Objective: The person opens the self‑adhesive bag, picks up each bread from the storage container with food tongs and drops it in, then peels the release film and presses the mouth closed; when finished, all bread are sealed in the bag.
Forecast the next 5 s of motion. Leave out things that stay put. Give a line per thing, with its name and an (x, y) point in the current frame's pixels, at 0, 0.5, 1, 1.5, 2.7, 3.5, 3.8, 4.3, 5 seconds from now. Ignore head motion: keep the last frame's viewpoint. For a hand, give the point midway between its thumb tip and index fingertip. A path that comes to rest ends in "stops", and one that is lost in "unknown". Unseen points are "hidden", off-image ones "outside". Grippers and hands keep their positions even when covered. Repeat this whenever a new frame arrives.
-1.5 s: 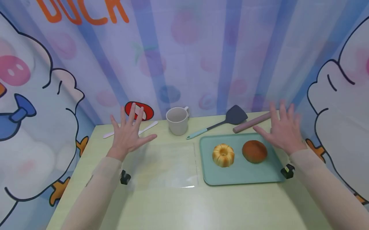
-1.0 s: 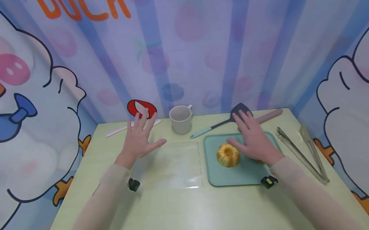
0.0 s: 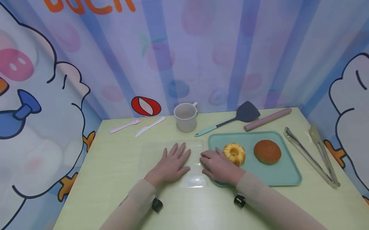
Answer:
left hand: (190, 155) (190, 156) (185, 150) (184, 148) (181, 150) (184, 148) (184, 149) unknown
right hand: (200, 162) (201, 163) (198, 163) (199, 163) (198, 160) (229, 147) (266, 144) (303, 150) (308, 163)

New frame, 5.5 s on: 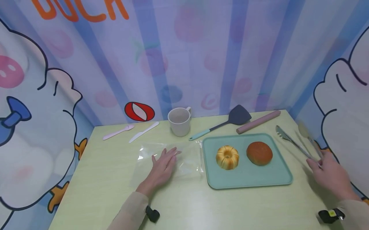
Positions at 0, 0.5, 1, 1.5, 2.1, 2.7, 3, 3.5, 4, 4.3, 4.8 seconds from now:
metal food tongs: (306, 148) (293, 148) (284, 158) (280, 160) (280, 161) (282, 153) (271, 146) (242, 146) (225, 155) (219, 157) (207, 160)
round brown bun: (259, 153) (259, 153) (259, 153) (259, 153) (259, 153) (259, 143) (248, 136) (220, 141) (202, 154) (197, 158) (187, 161)
right hand: (305, 152) (295, 150) (285, 156) (282, 160) (282, 160) (283, 153) (274, 148) (248, 146) (229, 152) (222, 154) (210, 156)

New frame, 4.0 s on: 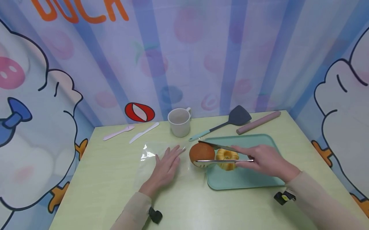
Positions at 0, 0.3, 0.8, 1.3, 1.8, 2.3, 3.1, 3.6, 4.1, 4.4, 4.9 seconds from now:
metal food tongs: (225, 155) (218, 158) (207, 160) (198, 160) (195, 162) (193, 160) (212, 160) (231, 156) (250, 156) (254, 159) (253, 162)
round brown bun: (202, 155) (197, 159) (187, 162) (181, 163) hidden hidden (177, 165) stops
right hand: (229, 152) (222, 155) (210, 157) (202, 158) (197, 159) (196, 158) (215, 157) (235, 154) (252, 155) (256, 159) (256, 161)

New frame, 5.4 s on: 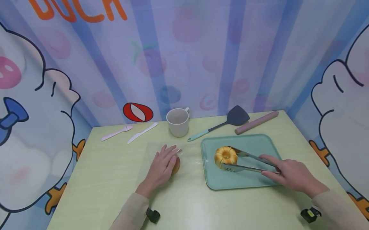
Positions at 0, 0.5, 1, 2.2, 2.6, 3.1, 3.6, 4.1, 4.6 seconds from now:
metal food tongs: (251, 162) (252, 158) (248, 155) (226, 161) (219, 160) (215, 159) (215, 161) (227, 162) (245, 161)
yellow fluted ring bread: (226, 158) (226, 152) (220, 149) (199, 161) (195, 159) (192, 156) (192, 159) (189, 162) (189, 162)
right hand: (254, 161) (256, 158) (252, 156) (227, 158) (222, 158) (218, 158) (218, 158) (228, 158) (245, 159)

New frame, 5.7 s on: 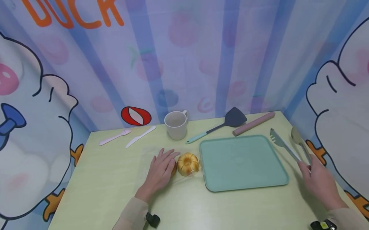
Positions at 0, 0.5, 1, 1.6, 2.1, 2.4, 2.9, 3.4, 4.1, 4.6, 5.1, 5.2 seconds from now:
clear self-adhesive plastic bag: (171, 165) (171, 166) (171, 166) (171, 166) (171, 166) (171, 166) (171, 166) (172, 165) (180, 165) (182, 163) (183, 154) (183, 153)
metal food tongs: (296, 149) (299, 154) (300, 156) (301, 161) stops
round brown bun: (173, 169) (173, 169) (173, 169) (173, 169) (173, 169) (173, 169) (173, 169) (173, 169) (175, 170) (181, 172) (182, 167) (182, 167)
yellow fluted ring bread: (188, 164) (188, 164) (188, 164) (188, 164) (188, 164) (188, 164) (188, 164) (188, 164) (192, 157) (189, 153) (184, 148) (183, 145)
left hand: (178, 153) (178, 153) (177, 153) (178, 152) (186, 144) (197, 144) (201, 145) (199, 144) (188, 137) (177, 136) (165, 136) (164, 135)
right hand: (293, 156) (298, 159) (297, 161) (273, 153) (224, 165) (206, 169) (194, 173) (194, 173) (201, 163) (205, 150) (206, 141) (206, 139)

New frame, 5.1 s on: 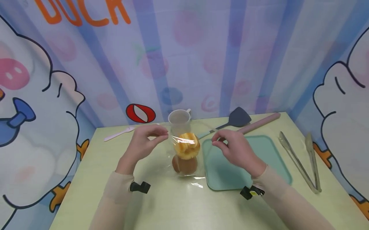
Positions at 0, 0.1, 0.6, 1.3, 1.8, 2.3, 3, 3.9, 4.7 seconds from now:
clear self-adhesive plastic bag: (186, 152) (186, 151) (185, 152) (181, 154) (182, 162) (183, 164) (185, 165) (189, 170) (190, 170)
round brown bun: (184, 164) (185, 164) (189, 163) (183, 169) (185, 179) (186, 179) (186, 180) stops
yellow fluted ring bread: (187, 146) (186, 143) (185, 147) (180, 151) (180, 157) (178, 158) (181, 157) (188, 158) (188, 158)
left hand: (169, 134) (167, 133) (161, 125) (159, 131) (159, 134) (160, 136) (178, 132) (196, 129) (197, 130)
right hand: (210, 140) (209, 138) (208, 131) (204, 134) (200, 130) (196, 132) stops

